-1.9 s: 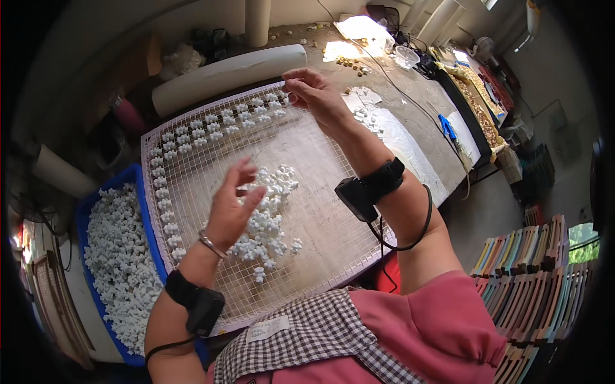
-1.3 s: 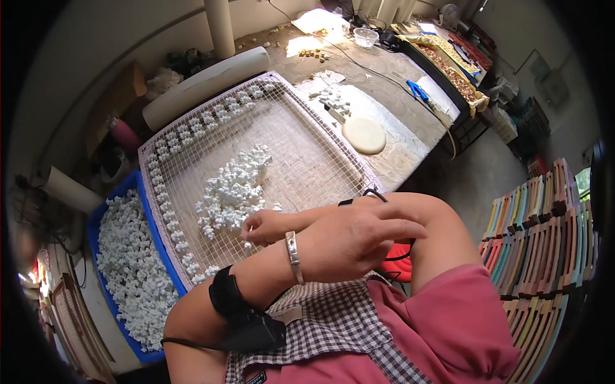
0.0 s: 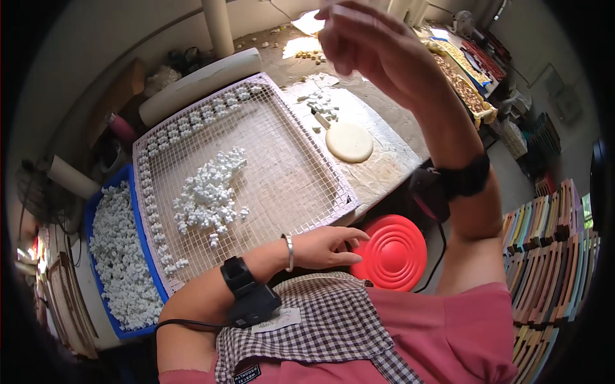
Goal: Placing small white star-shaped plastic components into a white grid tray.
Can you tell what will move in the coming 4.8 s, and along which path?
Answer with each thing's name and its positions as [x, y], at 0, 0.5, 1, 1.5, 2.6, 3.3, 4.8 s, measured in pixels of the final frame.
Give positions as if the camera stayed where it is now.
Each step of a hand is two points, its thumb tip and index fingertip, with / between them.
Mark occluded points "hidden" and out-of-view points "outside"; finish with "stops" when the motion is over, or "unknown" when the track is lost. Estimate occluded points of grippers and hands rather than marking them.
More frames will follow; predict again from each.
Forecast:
white star-shaped plastic piece: hidden hidden hidden hidden [225, 138] [216, 134] [220, 88]
left hand: [359, 260]/[368, 239] [147, 247]/[141, 238] [137, 252]/[132, 243] [339, 260]/[352, 253] [145, 239]/[132, 236] unknown
right hand: [344, 15]/[316, 25] [307, 132]/[303, 130] [319, 75]/[317, 77] [306, 65]/[307, 64] [255, 153]/[246, 146] [252, 159]/[246, 150] [245, 138]/[242, 134]

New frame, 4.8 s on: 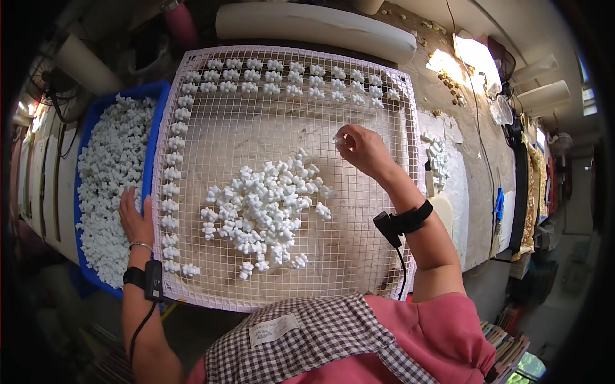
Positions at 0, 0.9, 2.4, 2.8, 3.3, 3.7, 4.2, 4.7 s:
white star-shaped plastic piece: [339, 140] [404, 112] hidden hidden hidden hidden [374, 101] hidden
white star-shaped plastic piece: hidden hidden [277, 130] [265, 135] [275, 135] [277, 129] [266, 138] [223, 100]
right hand: [340, 145]/[339, 137] [396, 112]/[401, 105] [266, 127]/[277, 125] [269, 135]/[267, 127] [279, 141]/[270, 130] [265, 132]/[282, 123] [266, 140]/[268, 132] [223, 101]/[222, 97]

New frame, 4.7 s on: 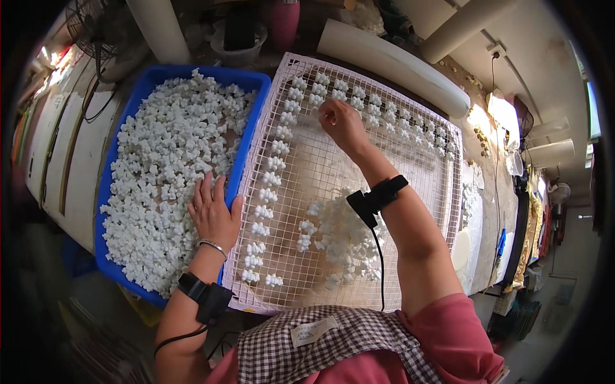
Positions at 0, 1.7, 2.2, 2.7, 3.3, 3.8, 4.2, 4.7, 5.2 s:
white star-shaped plastic piece: [325, 115] [313, 110] stops
white star-shaped plastic piece: hidden hidden hidden [339, 199] [356, 150] [358, 126] [353, 122] stops
white star-shaped plastic piece: hidden hidden hidden hidden hidden hidden [359, 158] [364, 156] [372, 136]
right hand: [323, 116]/[323, 111] [338, 120]/[341, 115] [338, 117]/[339, 113] [342, 204]/[336, 191] [356, 154]/[358, 143] [360, 140]/[359, 129] [364, 168]/[361, 163] [370, 158]/[373, 152] [368, 145]/[371, 137]

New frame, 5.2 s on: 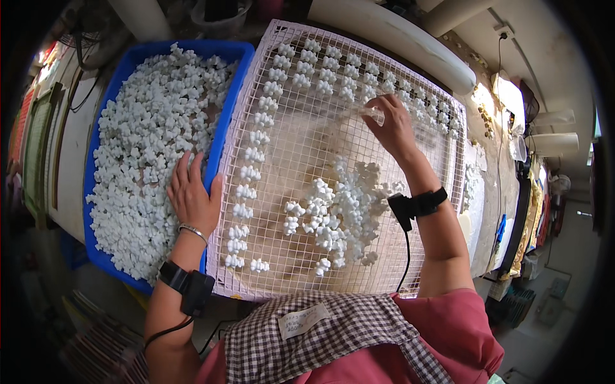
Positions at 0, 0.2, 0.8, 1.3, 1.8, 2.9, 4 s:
white star-shaped plastic piece: hidden [337, 166] [344, 148] [359, 139] [371, 126] [352, 99] [388, 112]
right hand: [364, 119]/[367, 111] [335, 174]/[337, 155] [343, 156]/[343, 141] [364, 142]/[366, 129] [374, 132]/[377, 124] [354, 103]/[353, 96] [402, 129]/[406, 121]

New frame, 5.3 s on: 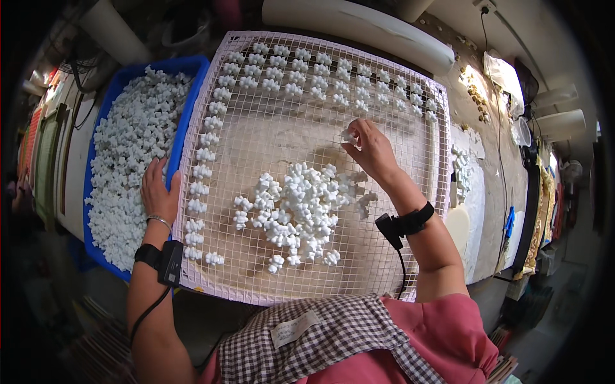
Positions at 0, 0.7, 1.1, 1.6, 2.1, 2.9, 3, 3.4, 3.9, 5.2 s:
white star-shaped plastic piece: [349, 138] [381, 112] stops
white star-shaped plastic piece: hidden [359, 177] [358, 176] [392, 150] [396, 116] stops
white star-shaped plastic piece: hidden hidden hidden [366, 198] [366, 198] [366, 193] [384, 168] [397, 165] [414, 121] [415, 123]
right hand: [344, 146]/[351, 130] [383, 115]/[383, 108] [363, 173]/[357, 161] [388, 153]/[396, 144] [394, 123]/[400, 116] [373, 197]/[375, 187] [384, 175]/[387, 167] [399, 166]/[407, 161] [415, 127]/[419, 123] [430, 134]/[429, 123]

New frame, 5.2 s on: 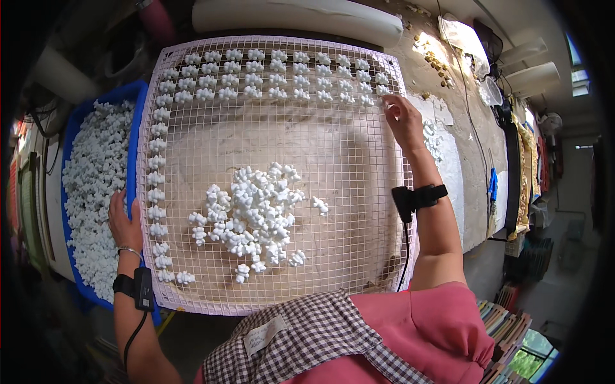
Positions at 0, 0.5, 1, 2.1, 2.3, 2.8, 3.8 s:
white star-shaped plastic piece: hidden hidden hidden hidden hidden [240, 154] [221, 110]
left hand: [133, 200]/[121, 192] [136, 200]/[122, 190] [142, 197]/[127, 188] [152, 204]/[134, 190] [153, 200]/[136, 187] [162, 192]/[144, 178] [151, 201]/[135, 187]
right hand: [387, 109]/[384, 98] [362, 127]/[358, 106] [329, 144]/[322, 139] [200, 107]/[202, 104] [206, 111]/[206, 105] [243, 160]/[239, 149] [227, 109]/[224, 102]

